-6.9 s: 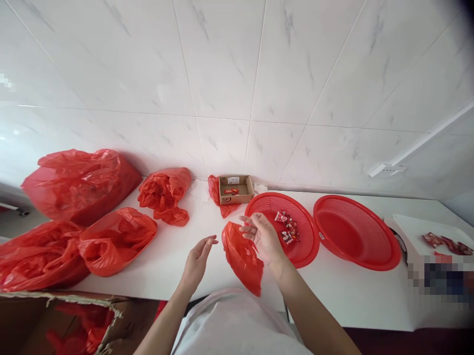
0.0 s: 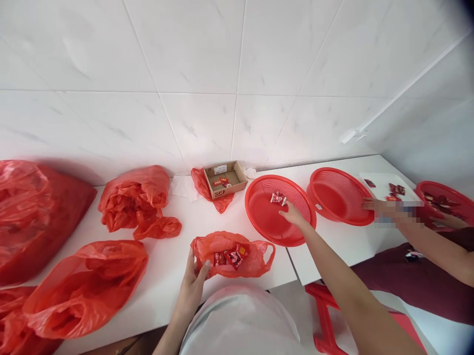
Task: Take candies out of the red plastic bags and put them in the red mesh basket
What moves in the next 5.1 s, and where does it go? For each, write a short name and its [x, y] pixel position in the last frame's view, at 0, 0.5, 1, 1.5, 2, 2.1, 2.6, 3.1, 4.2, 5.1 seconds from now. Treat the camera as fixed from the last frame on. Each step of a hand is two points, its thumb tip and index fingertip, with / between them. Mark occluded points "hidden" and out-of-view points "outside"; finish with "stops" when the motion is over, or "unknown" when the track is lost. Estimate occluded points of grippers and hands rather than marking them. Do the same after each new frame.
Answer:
small red plastic bag: [231, 256] [232, 249] [232, 253] [223, 265] [225, 262] [226, 261] [230, 254] [230, 244] [224, 270] [222, 298]
handful of red and yellow wrapped candies: [230, 257] [234, 245] [235, 253] [220, 273] hidden hidden hidden hidden hidden hidden
handful of red and white wrapped candies: [278, 199] [274, 199] [271, 212] [236, 254] [227, 262] [227, 264] [227, 254] [229, 243] [224, 265] hidden
left hand: [208, 258]/[194, 243] [209, 249]/[193, 239] [213, 251]/[197, 238] [203, 266]/[196, 249] [205, 266]/[195, 248] [204, 266]/[193, 248] [207, 256]/[195, 243] [212, 240]/[199, 233] [192, 281]/[192, 278] [228, 309]/[222, 277]

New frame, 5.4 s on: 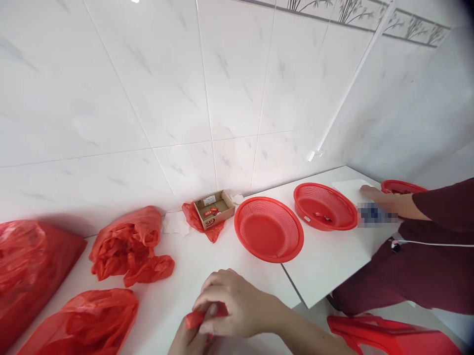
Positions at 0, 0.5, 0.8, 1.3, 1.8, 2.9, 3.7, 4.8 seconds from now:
small red plastic bag: [204, 317] [212, 311] [209, 313] [213, 314] [218, 302] [173, 348] hidden hidden
right hand: [201, 335]/[196, 317] [222, 308]/[214, 301] [220, 310]/[216, 312] [213, 289]/[197, 283] [220, 273]/[218, 281] [180, 306]/[186, 316] [187, 332]/[197, 334] [211, 309]/[217, 314]

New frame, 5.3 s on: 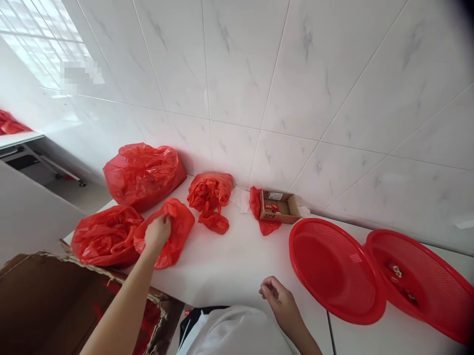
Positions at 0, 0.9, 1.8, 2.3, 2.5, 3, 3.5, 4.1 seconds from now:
small red plastic bag: [167, 219] [274, 267] [262, 278] [263, 278] [270, 283] [240, 290] [241, 285] [263, 279]
red mesh basket: [337, 270] [337, 270] [337, 270] [337, 270] [337, 270] [337, 270] [399, 285] [449, 303]
red mesh basket: [422, 283] [422, 283] [422, 283] [429, 276] [448, 267] [263, 222] [306, 249] [334, 265]
large open red plastic bag: [164, 234] [174, 217] stops
red candy packet and round candy: hidden hidden hidden [410, 270] [399, 264] [265, 243] [298, 267] [317, 269]
pair of small wrapped candies: hidden hidden hidden hidden [448, 272] [282, 233] [324, 263] [343, 280]
red and white wrapped candy: [396, 270] [396, 270] [396, 270] [404, 263] [422, 249] [261, 211] [307, 239] [337, 260]
left hand: [172, 219]/[172, 223] [244, 252]/[242, 260] [237, 254]/[240, 252] [243, 260]/[251, 259] [250, 259]/[259, 259] [222, 271]/[228, 269] [221, 269]/[225, 266] [249, 261]/[247, 266]
right hand: [263, 286]/[263, 294] [311, 266]/[306, 267] [363, 277]/[363, 273] [404, 282]/[412, 290] [418, 299]/[428, 302] [285, 281]/[292, 276] [317, 303]/[319, 300] [294, 291]/[290, 280]

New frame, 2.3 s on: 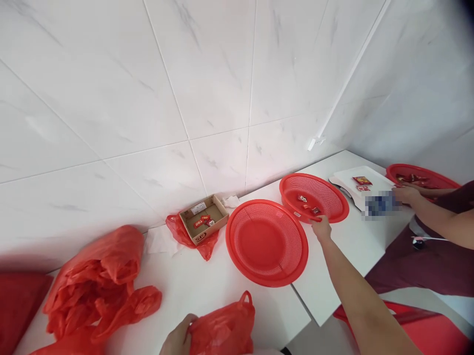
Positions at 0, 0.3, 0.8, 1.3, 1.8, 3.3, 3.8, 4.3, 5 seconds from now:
small red plastic bag: [222, 329] [231, 326] outside outside outside [220, 333] outside outside outside
red mesh basket: [267, 243] [267, 243] [267, 243] [302, 236] [326, 227] stops
red mesh basket: [314, 199] [317, 191] [165, 296] [237, 262] [266, 252] stops
red candy packet and round candy: [305, 205] [298, 210] outside [234, 304] [246, 296] [246, 296] [246, 296] [246, 296] hidden
pair of small wrapped candies: hidden [317, 197] [191, 294] [254, 268] [275, 265] stops
red and white wrapped candy: [302, 198] [303, 186] [162, 273] [235, 244] [267, 239] stops
left hand: [189, 339]/[199, 323] [197, 327]/[208, 311] outside outside outside/[189, 354] outside/[179, 349] outside/[167, 346] outside/[183, 339] outside/[181, 335]
right hand: [307, 216]/[313, 216] [317, 227]/[321, 223] [228, 343]/[231, 327] [269, 313]/[269, 306] [244, 334]/[238, 319] unknown

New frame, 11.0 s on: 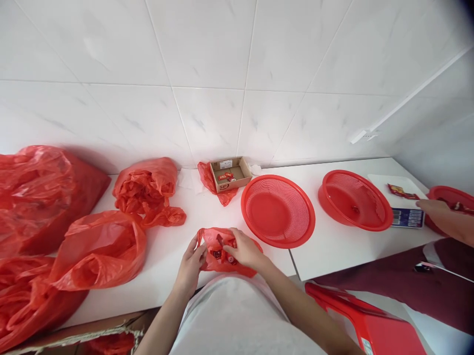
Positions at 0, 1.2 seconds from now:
small red plastic bag: [228, 251] [200, 263]
left hand: [208, 243]/[207, 235] [167, 263]/[166, 261]
right hand: [229, 246]/[227, 233] [274, 239]/[269, 237]

